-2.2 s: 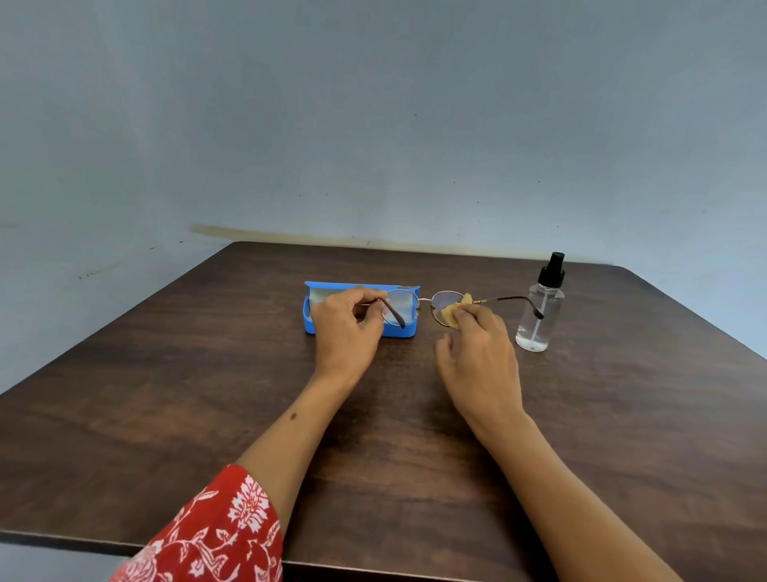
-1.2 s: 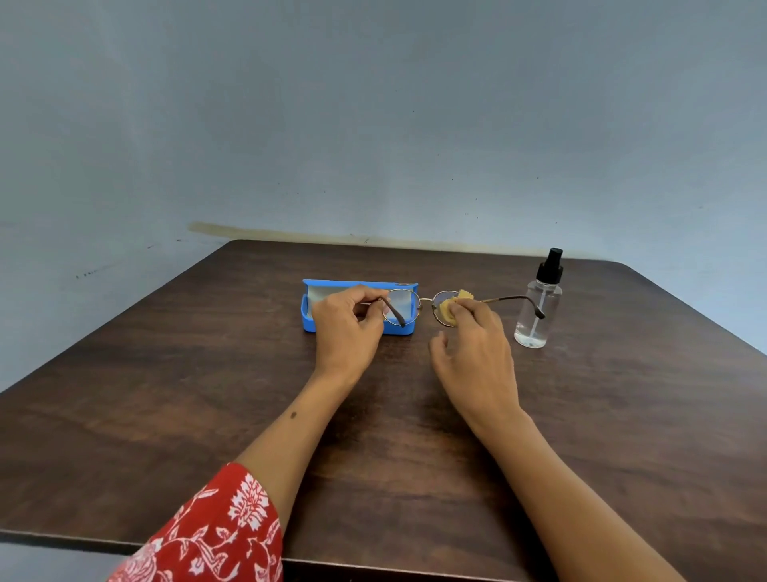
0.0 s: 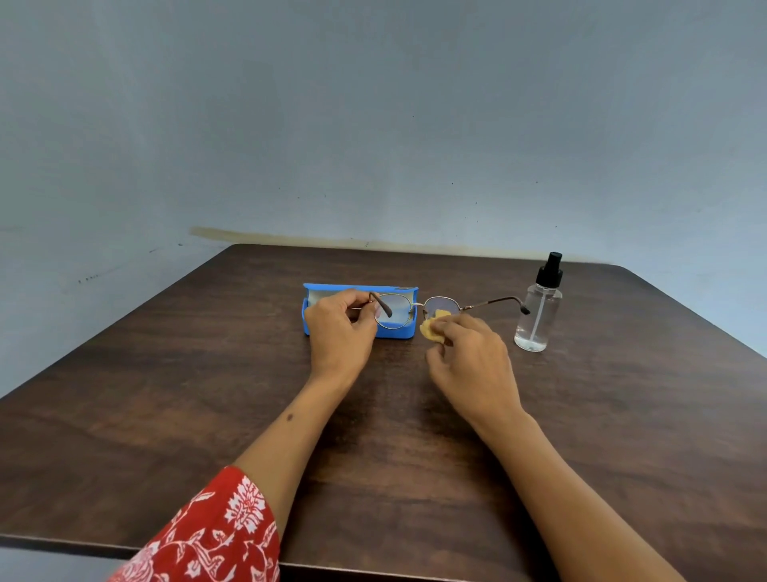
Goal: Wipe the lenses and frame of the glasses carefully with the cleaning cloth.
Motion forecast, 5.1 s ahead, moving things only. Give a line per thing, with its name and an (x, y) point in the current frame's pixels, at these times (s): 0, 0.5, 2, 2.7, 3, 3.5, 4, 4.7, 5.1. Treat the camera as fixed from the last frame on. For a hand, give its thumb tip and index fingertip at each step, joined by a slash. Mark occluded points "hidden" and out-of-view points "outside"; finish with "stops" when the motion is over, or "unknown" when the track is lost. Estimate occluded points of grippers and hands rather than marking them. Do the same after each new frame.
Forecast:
round metal-frame glasses: (418, 305) (422, 308) (434, 300) (432, 301) (440, 301) (428, 300) (428, 296) (428, 301) (429, 303)
yellow cleaning cloth: (435, 326) (485, 327) (465, 334) (426, 276) (410, 287) (401, 289) (417, 287) (405, 292) (397, 303)
left hand: (375, 303)/(383, 303) (378, 301)/(377, 292) (385, 290)/(392, 300) (391, 286)/(395, 298) (390, 291)/(396, 295) (380, 292)/(387, 297) stops
right hand: (441, 344)/(433, 326) (498, 330)/(486, 315) (477, 327)/(468, 321) (443, 294)/(437, 282) (418, 302)/(409, 299) (415, 322)/(403, 298) (428, 334)/(418, 295) (419, 340)/(405, 301) (420, 334)/(402, 302)

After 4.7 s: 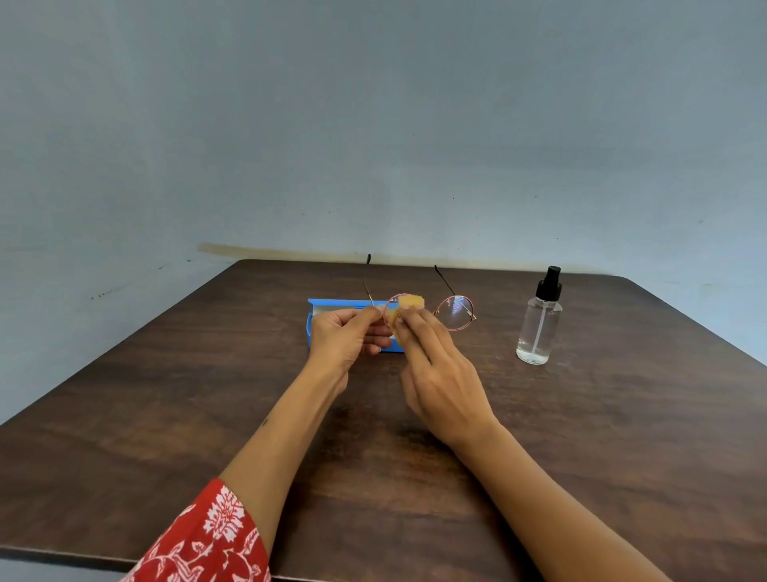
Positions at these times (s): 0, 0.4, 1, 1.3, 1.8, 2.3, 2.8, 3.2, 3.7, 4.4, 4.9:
yellow cleaning cloth: (406, 307) (399, 318) (415, 322) (449, 318) (441, 325) (449, 325) (426, 312) (411, 317) (402, 318) (419, 307) (412, 306)
right hand: (421, 355)/(407, 316) (421, 348)/(403, 317) (433, 334)/(419, 309) (455, 329)/(451, 315) (450, 329)/(447, 317) (450, 327)/(462, 308) (439, 330)/(433, 311) (415, 335)/(409, 328) (405, 340)/(400, 331) (427, 338)/(420, 317) (423, 332)/(414, 315)

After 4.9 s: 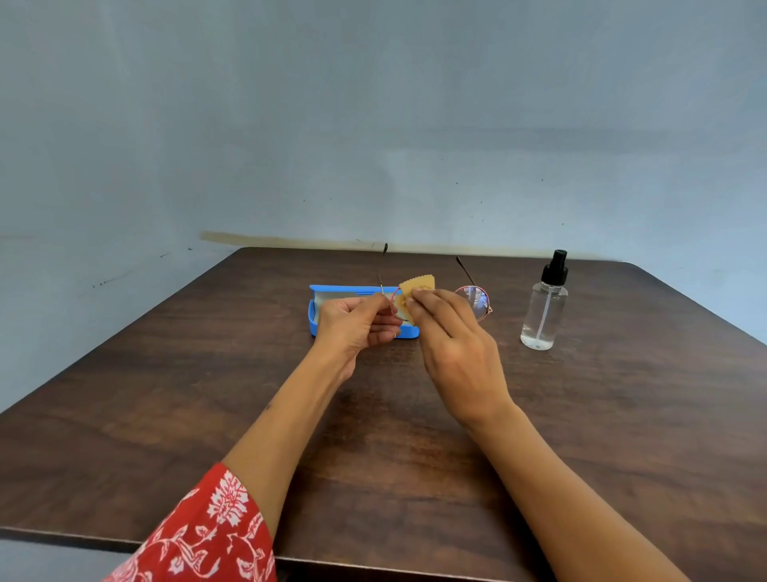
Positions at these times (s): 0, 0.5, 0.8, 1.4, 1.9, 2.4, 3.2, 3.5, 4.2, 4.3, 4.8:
round metal-frame glasses: (445, 308) (441, 309) (440, 306) (442, 308) (438, 306) (434, 302) (434, 303) (426, 299) stops
yellow cleaning cloth: (415, 290) (408, 299) (421, 293) (399, 306) (399, 306) (404, 304) (400, 307) (441, 295) (455, 288) (441, 292) (444, 289)
right hand: (425, 317)/(416, 299) (417, 322)/(408, 307) (429, 321)/(423, 300) (412, 324)/(400, 313) (408, 328)/(399, 314) (415, 321)/(405, 310) (409, 328)/(400, 316) (451, 320)/(443, 306) (459, 316)/(453, 291) (448, 319)/(442, 295) (453, 312)/(448, 292)

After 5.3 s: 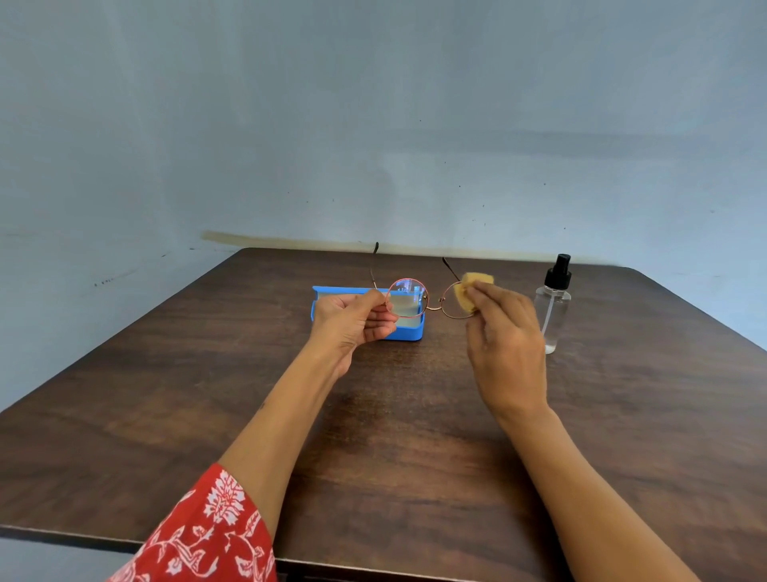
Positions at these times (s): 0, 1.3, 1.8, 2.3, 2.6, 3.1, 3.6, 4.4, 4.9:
round metal-frame glasses: (434, 306) (430, 299) (447, 324) (441, 324) (433, 336) (448, 355) (452, 359) (458, 360) (460, 360)
yellow cleaning cloth: (472, 289) (450, 305) (508, 324) (498, 314) (482, 322) (495, 334) (500, 329) (521, 305) (518, 299)
left hand: (387, 295)/(391, 307) (384, 290)/(387, 302) (401, 303)/(403, 306) (398, 306)/(399, 303) (387, 322)/(388, 313) (405, 346)/(408, 337) (409, 350)/(412, 341) (414, 354)/(417, 344) (415, 357)/(418, 347)
right hand: (478, 315)/(474, 290) (458, 330)/(454, 306) (519, 324)/(515, 324) (525, 318)/(507, 311) (483, 324)/(490, 311) (491, 323)/(501, 318) (498, 314)/(503, 314) (525, 294)/(526, 290) (523, 288)/(525, 284)

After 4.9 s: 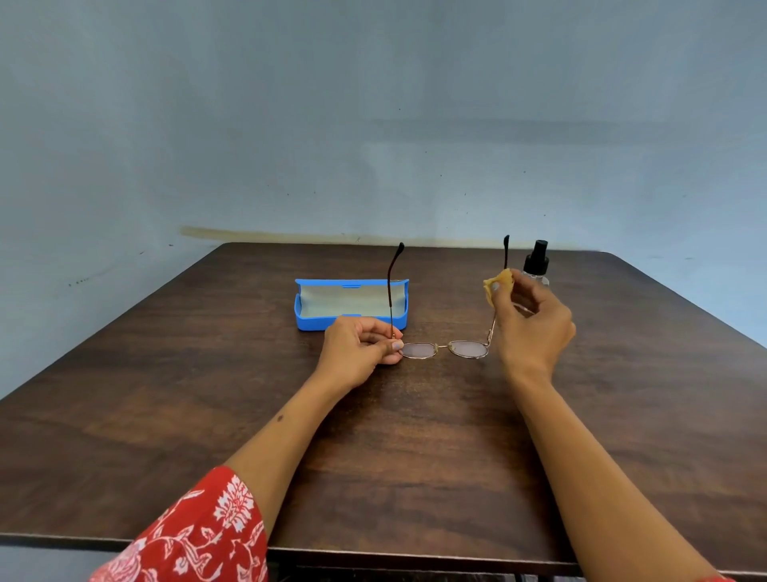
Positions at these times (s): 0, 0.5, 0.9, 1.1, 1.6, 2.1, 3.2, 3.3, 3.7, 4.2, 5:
yellow cleaning cloth: (497, 286) (499, 279) (488, 296) (499, 265) (486, 300) (499, 252) (389, 312) (386, 319) (386, 316) (390, 283) (387, 300)
right hand: (501, 274)/(504, 270) (502, 270)/(508, 266) (489, 287)/(494, 286) (503, 254)/(505, 253) (487, 289)/(488, 290) (495, 248)/(501, 238) (388, 308)/(392, 293) (386, 318)/(390, 301) (388, 310)/(390, 291) (386, 285)/(390, 269) (383, 302)/(381, 289)

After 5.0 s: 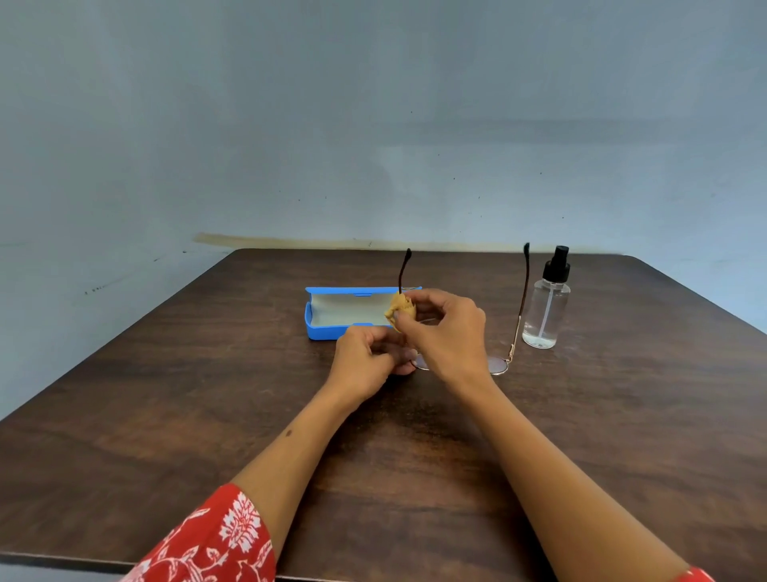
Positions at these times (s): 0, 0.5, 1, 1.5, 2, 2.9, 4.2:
round metal-frame glasses: (459, 360) (460, 365) (459, 363) (460, 364) (460, 362) (459, 361) (482, 362)
yellow cleaning cloth: (399, 311) (402, 288) (407, 267) (400, 284) (399, 301) (499, 268) (518, 353)
left hand: (408, 354)/(415, 341) (413, 353)/(417, 344) (415, 353)/(417, 346) (413, 355)/(418, 347) (411, 354)/(417, 346) (414, 353)/(417, 347) (437, 351)/(436, 341)
right hand: (395, 313)/(394, 298) (397, 293)/(400, 277) (403, 268)/(407, 255) (397, 286)/(398, 274) (393, 303)/(394, 289) (498, 261)/(505, 246) (514, 347)/(519, 338)

